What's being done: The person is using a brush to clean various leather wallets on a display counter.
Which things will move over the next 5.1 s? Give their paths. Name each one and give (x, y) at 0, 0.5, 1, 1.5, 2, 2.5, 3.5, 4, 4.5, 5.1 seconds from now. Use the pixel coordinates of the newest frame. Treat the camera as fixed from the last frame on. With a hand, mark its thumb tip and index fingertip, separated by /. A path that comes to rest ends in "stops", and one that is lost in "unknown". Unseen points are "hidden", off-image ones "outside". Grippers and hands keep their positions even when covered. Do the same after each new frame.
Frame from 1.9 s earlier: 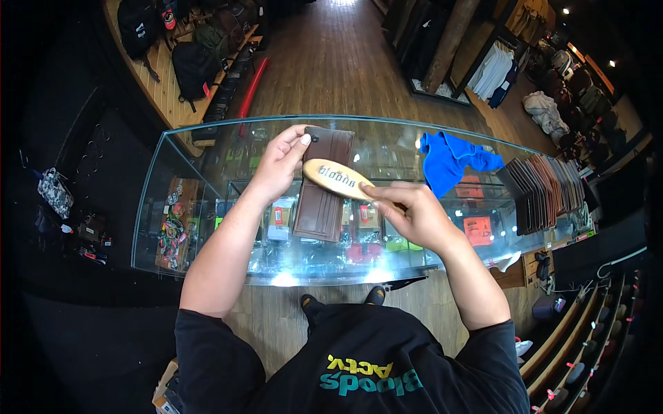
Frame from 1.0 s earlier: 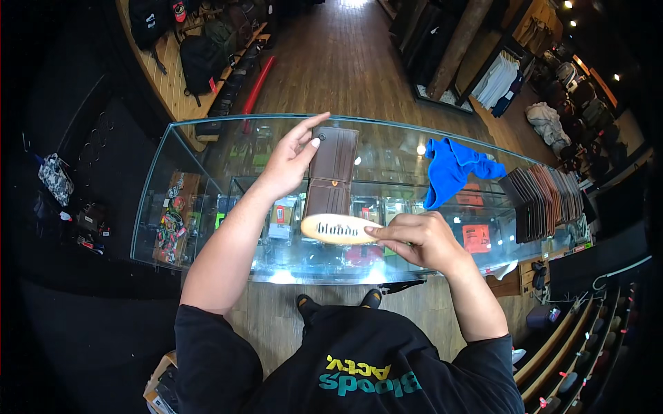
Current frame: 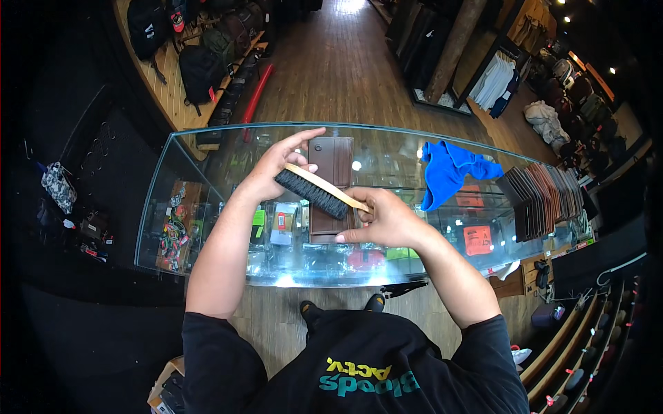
wooden brush with black bristles: (319, 193) (348, 121) (345, 192) (366, 183) (353, 221) (343, 211) (342, 203) (339, 270) (351, 183) (322, 211)
brown leather bifold wallet: (331, 188) (335, 199) (330, 207) (331, 200) (334, 193) (331, 193) (327, 194) (326, 195) (285, 164) (283, 159)
left hand: (315, 173)/(322, 129) (322, 165)/(327, 142) (320, 162)/(332, 147) (318, 160)/(329, 143) (319, 156)/(330, 138) (318, 157)/(329, 140) (313, 157)/(323, 141) (316, 154)/(325, 138) (261, 126)/(266, 114) (251, 121)/(255, 111)
right hand: (339, 240)/(337, 203) (354, 155)/(363, 139) (376, 205)/(362, 185) (392, 201)/(385, 180) (383, 232)/(369, 213) (369, 227)/(361, 206) (369, 219)/(360, 199) (368, 269)/(349, 251) (377, 222)/(375, 191) (342, 254)/(340, 210)

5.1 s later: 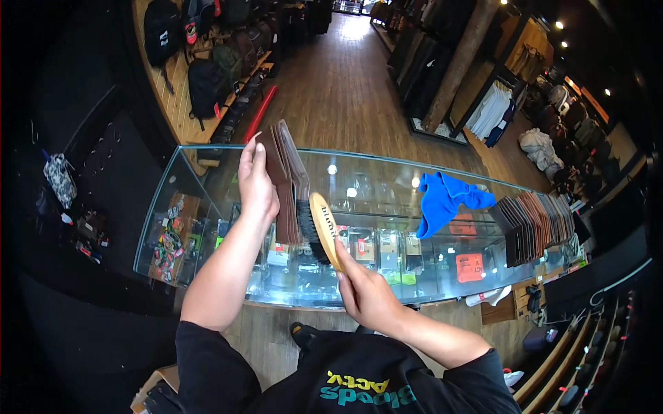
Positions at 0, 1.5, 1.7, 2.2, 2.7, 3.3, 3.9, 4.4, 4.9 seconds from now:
wooden brush with black bristles: (322, 234) (374, 162) (381, 160) (372, 161) (356, 162) (362, 162) (335, 176) (343, 169) (356, 171)
brown leather bifold wallet: (286, 182) (342, 224) (350, 244) (348, 224) (340, 224) (338, 197) (298, 153) (295, 150) (321, 176)
left hand: (258, 144)/(262, 134) (340, 201)/(347, 184) (336, 219)/(339, 211) (338, 251)/(353, 219) (331, 238)/(331, 195) (335, 199)/(328, 158) (279, 150)/(293, 143) (277, 149)/(291, 142) (315, 177)/(310, 161)
right hand: (339, 275)/(339, 234) (377, 185)/(364, 174) (389, 179)/(368, 171) (366, 180)/(363, 172) (345, 204)/(362, 170) (349, 199)/(347, 175) (350, 201)/(355, 172) (351, 195)/(357, 167) (378, 178)/(375, 177)

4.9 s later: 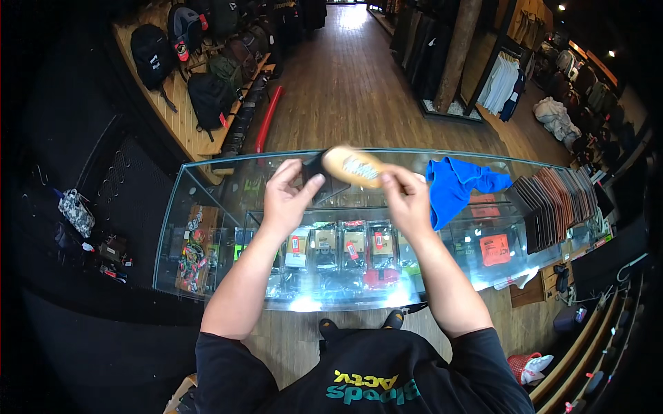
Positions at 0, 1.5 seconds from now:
wooden brush with black bristles: (360, 169) (366, 195)
brown leather bifold wallet: (324, 178) (345, 205)
left hand: (318, 179)/(312, 163) (339, 224)/(353, 219)
right hand: (384, 174)/(381, 172) (386, 185)/(389, 200)

